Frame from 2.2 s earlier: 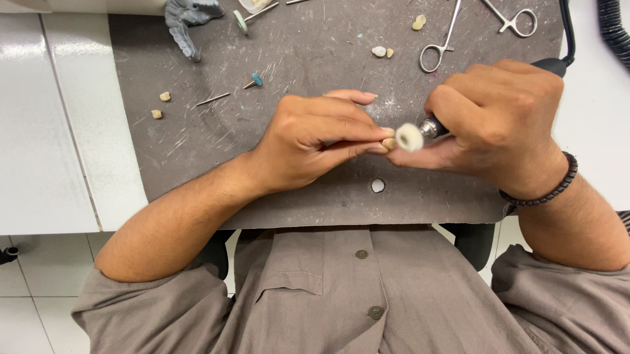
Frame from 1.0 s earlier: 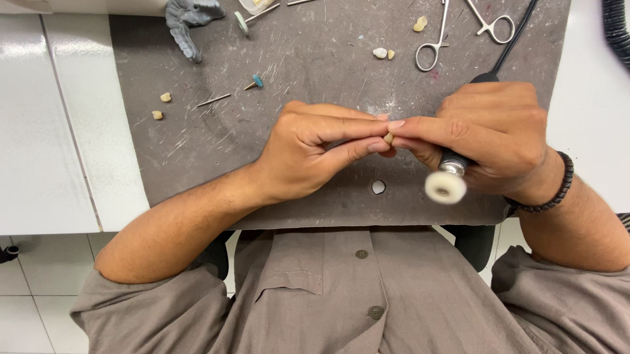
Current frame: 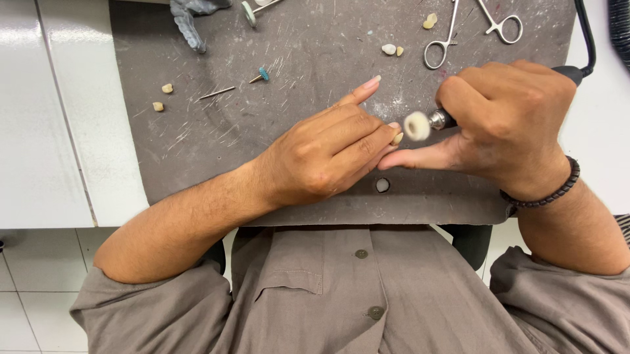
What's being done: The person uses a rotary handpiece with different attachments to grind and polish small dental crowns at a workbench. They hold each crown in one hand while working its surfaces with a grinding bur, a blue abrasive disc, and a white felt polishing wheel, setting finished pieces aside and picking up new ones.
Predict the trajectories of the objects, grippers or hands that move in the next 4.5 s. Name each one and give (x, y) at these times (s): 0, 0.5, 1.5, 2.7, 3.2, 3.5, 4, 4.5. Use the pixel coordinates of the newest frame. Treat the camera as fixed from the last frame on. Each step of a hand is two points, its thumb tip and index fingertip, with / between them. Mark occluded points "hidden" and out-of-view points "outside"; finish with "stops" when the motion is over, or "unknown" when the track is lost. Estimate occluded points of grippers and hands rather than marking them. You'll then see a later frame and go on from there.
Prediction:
black rotary handpiece with white felt wheel: (480, 102) (483, 111) (474, 117) (474, 143) (475, 148) (482, 121) (480, 128) (482, 127)
small ivory dental crown: (397, 139) (396, 141) hidden (402, 138) (399, 137) (405, 166) (402, 168) (401, 174)
left hand: (387, 152)/(399, 130) (386, 151)/(396, 132) (391, 151)/(398, 136) (395, 145)/(407, 141) (391, 146)/(404, 132) (393, 171)/(406, 161) (392, 173)/(406, 161) (386, 172)/(404, 164)
right hand: (386, 166)/(477, 125) (383, 168)/(467, 133) (386, 184)/(466, 129) (404, 143)/(408, 123) (403, 161)/(414, 133) (391, 176)/(470, 138) (383, 176)/(471, 152) (386, 180)/(479, 150)

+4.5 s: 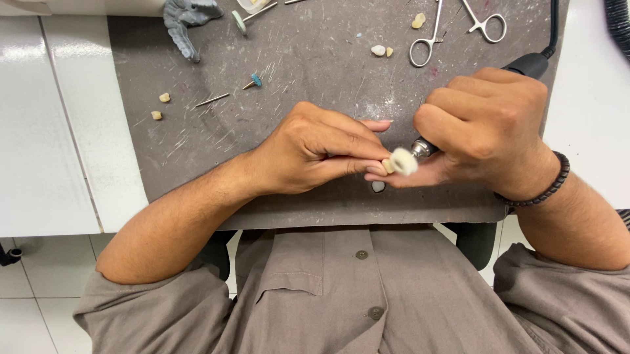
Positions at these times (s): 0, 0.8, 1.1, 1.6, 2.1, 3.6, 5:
black rotary handpiece with white felt wheel: (465, 116) (467, 116) (467, 107) (463, 115) (464, 117) (435, 128) (450, 126)
small ivory dental crown: (388, 166) (388, 153) (386, 150) (385, 150) (385, 151) (362, 133) (381, 122)
left hand: (373, 165)/(389, 155) (377, 159)/(392, 144) (377, 158)/(389, 143) (378, 155)/(389, 142) (377, 156)/(388, 144) (365, 136)/(352, 131) (371, 136)/(380, 115)
right hand: (374, 173)/(462, 139) (379, 159)/(459, 136) (377, 155)/(458, 128) (373, 156)/(454, 136) (376, 156)/(455, 138) (382, 135)/(366, 122) (382, 132)/(391, 113)

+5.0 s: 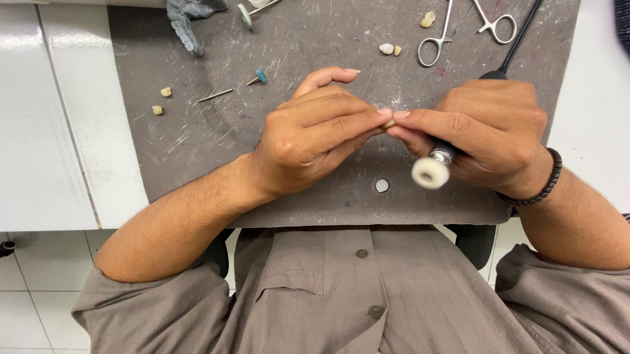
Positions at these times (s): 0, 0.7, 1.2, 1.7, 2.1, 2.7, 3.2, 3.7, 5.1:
black rotary handpiece with white felt wheel: (459, 129) (457, 135) (467, 119) (463, 126) (460, 129) (465, 130) (464, 133) (475, 148) (479, 122)
small ivory dental crown: (389, 123) (390, 132) (394, 162) (390, 174) (388, 180) (392, 182) (392, 183) hidden (400, 166)
left hand: (378, 137)/(388, 116) (380, 138)/(394, 121) (384, 166)/(393, 155) (384, 178)/(391, 168) (383, 184)/(392, 177) (384, 190)/(392, 180) (384, 190)/(391, 179) (385, 156)/(392, 150) (391, 167)/(395, 160)
right hand: (390, 133)/(400, 115) (395, 139)/(403, 126) (383, 169)/(454, 140) (374, 177)/(453, 152) (377, 181)/(451, 155) (380, 179)/(451, 156) (380, 180)/(452, 156) (403, 165)/(401, 142) (389, 176)/(469, 142)

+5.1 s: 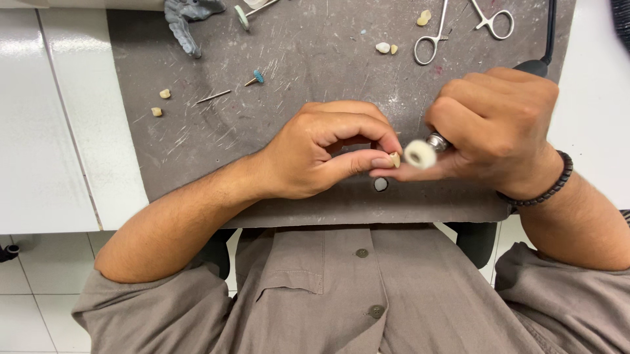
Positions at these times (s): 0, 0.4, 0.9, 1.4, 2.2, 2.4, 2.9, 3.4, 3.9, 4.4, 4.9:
black rotary handpiece with white felt wheel: (472, 114) (472, 117) (479, 113) (474, 117) (475, 115) (471, 123) (475, 140) (470, 139) (465, 114) (477, 107) (469, 114)
small ivory dental crown: (395, 159) (394, 158) (394, 155) (392, 153) (394, 151) (394, 152) (391, 135) (392, 142) (391, 159) (392, 155) (390, 153)
left hand: (385, 161)/(390, 153) (385, 160)/(389, 153) (384, 156)/(391, 147) (382, 154)/(389, 145) (385, 155)/(389, 145) (383, 153)/(393, 144) (379, 140)/(385, 128) (381, 148)/(390, 136) (385, 168)/(389, 151) (383, 163)/(391, 148) (383, 159)/(389, 145)
right hand: (385, 170)/(463, 134) (376, 171)/(462, 142) (383, 167)/(473, 133) (377, 164)/(463, 140) (379, 163)/(464, 135) (381, 163)/(461, 143) (405, 139)/(398, 124) (396, 154)/(407, 125) (375, 168)/(452, 136) (382, 160)/(465, 132) (380, 158)/(456, 135)

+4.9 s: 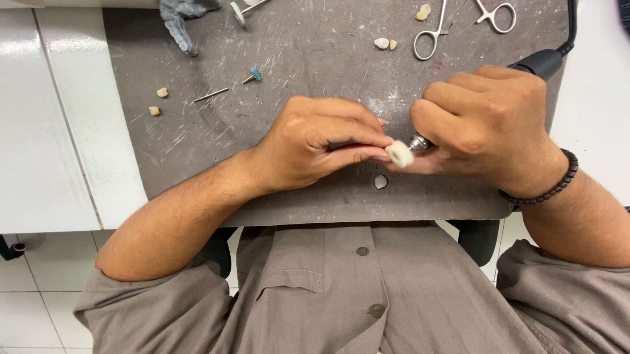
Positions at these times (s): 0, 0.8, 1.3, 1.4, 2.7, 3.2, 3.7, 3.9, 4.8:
black rotary handpiece with white felt wheel: (469, 110) (491, 97) (469, 112) (480, 106) (471, 79) (454, 127) (456, 132) (471, 122) (495, 98)
small ivory dental crown: (389, 150) (391, 144) (390, 152) (391, 153) (373, 99) (382, 113) (384, 120) (384, 123) (385, 126)
left hand: (381, 156)/(387, 142) (380, 147)/(385, 136) (381, 158)/(387, 143) (381, 157)/(390, 141) (362, 114)/(369, 94) (373, 122)/(384, 107) (380, 135)/(393, 111) (379, 133)/(390, 106) (376, 138)/(392, 114)
right hand: (379, 155)/(456, 131) (390, 148)/(485, 120) (378, 155)/(458, 133) (384, 155)/(470, 128) (426, 76)/(430, 64) (397, 123)/(389, 105) (393, 135)/(385, 114) (399, 146)/(412, 107) (400, 135)/(457, 104)

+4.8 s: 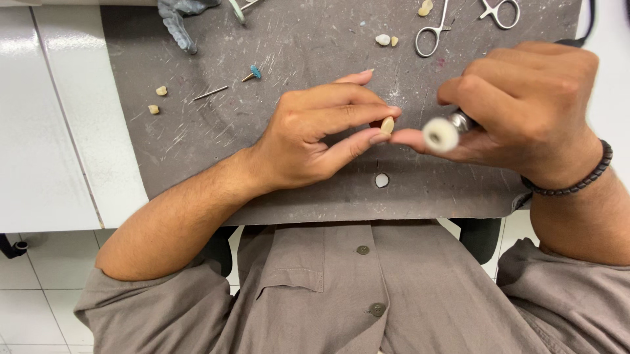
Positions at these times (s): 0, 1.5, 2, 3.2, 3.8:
black rotary handpiece with white felt wheel: (497, 96) (468, 113) (477, 106) (472, 106) (469, 100)
small ivory dental crown: (387, 125) (384, 145) (386, 146) (355, 76) (352, 58)
left hand: (378, 137)/(393, 113) (367, 139)/(376, 128) (368, 142)/(378, 129) (350, 78)/(373, 68) (339, 65)/(357, 38)
right hand: (401, 134)/(459, 103) (377, 149)/(453, 135) (381, 144)/(460, 130) (394, 118)/(412, 94) (389, 112)/(411, 88)

